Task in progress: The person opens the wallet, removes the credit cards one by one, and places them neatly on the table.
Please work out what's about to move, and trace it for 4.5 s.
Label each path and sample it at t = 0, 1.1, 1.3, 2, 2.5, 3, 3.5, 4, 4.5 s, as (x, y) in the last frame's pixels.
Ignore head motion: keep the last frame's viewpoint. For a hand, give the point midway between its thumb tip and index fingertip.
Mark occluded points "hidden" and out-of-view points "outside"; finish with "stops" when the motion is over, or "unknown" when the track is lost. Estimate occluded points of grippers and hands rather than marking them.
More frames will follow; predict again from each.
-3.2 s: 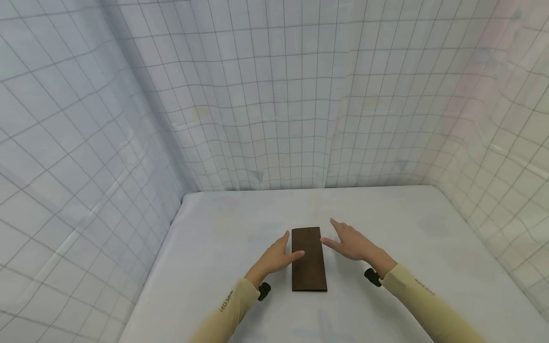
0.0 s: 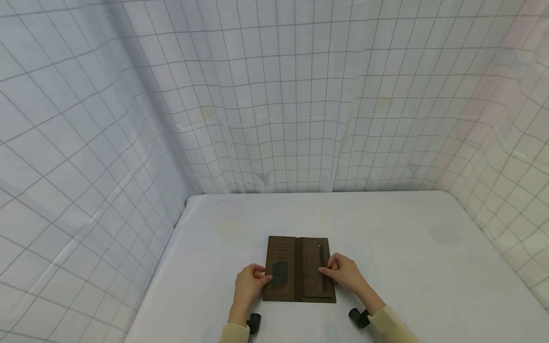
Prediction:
left hand: (259, 274) (259, 273) (260, 272) (279, 272) (271, 281) (271, 282) (270, 282) (271, 282) (268, 276)
right hand: (315, 268) (310, 261) (303, 259) (286, 274) (287, 279) (286, 279) (287, 252) (289, 241) (286, 237)

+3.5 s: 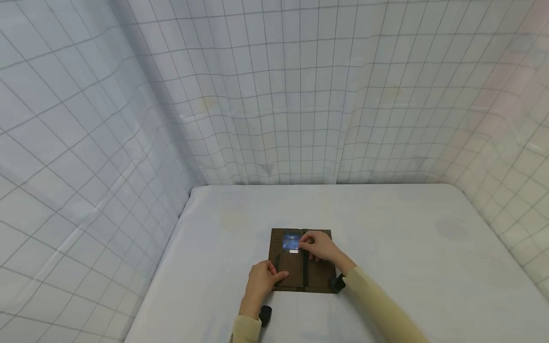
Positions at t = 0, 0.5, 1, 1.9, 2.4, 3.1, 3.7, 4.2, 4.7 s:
right hand: (290, 244) (292, 234) (289, 230) (288, 229) (288, 227) (288, 225) (288, 221) (289, 218) (291, 216)

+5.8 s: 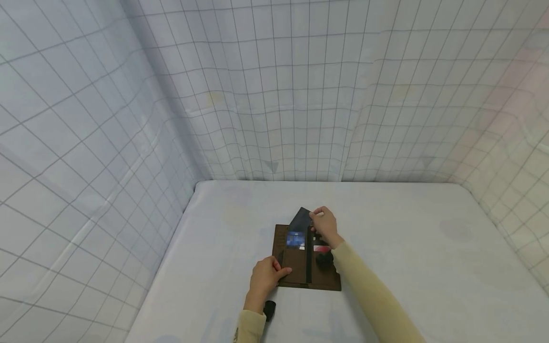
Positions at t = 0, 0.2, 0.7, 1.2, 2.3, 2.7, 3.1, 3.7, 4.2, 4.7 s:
dark gray card: (300, 221) (301, 221) (305, 221) (311, 221) (355, 216) (356, 221) (356, 224) stops
right hand: (302, 214) (303, 216) (310, 221) (314, 223) (357, 221) (359, 225) (358, 227) (360, 231) stops

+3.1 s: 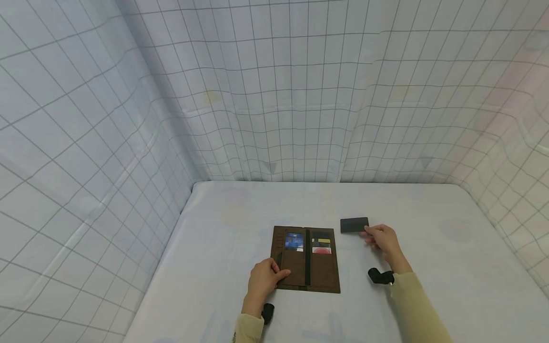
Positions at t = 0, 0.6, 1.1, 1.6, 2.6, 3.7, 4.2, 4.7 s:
right hand: (357, 228) (359, 232) (360, 233) (360, 234) (360, 234) (331, 231) (297, 236) (294, 237)

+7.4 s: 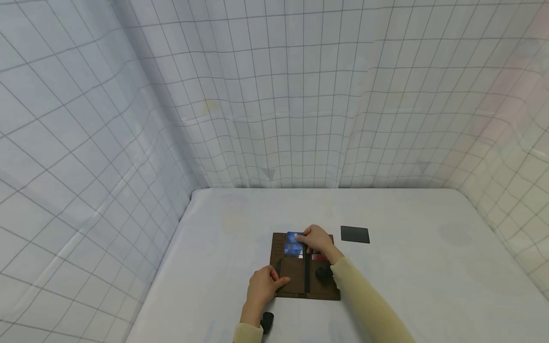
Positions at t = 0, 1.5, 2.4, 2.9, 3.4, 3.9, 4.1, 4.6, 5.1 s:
blue credit card: (295, 238) (298, 235) (297, 236) (298, 234) (299, 233) (299, 235) (300, 235) (307, 230) (339, 220)
right hand: (291, 238) (296, 231) (295, 231) (296, 229) (299, 227) (299, 231) (300, 232) (309, 228) (342, 221)

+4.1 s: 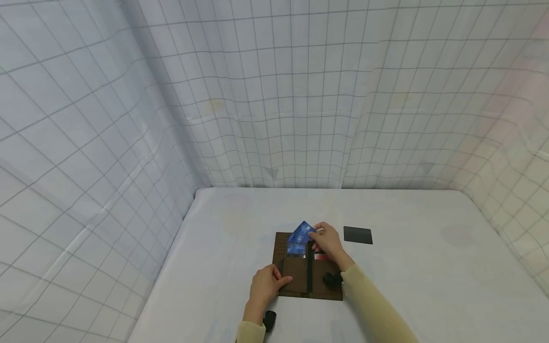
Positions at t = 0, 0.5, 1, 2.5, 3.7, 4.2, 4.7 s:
blue credit card: (302, 234) (309, 229) (342, 220) (390, 233) stops
right hand: (302, 231) (311, 228) (345, 221) (393, 237) (393, 241) (392, 243) (359, 234)

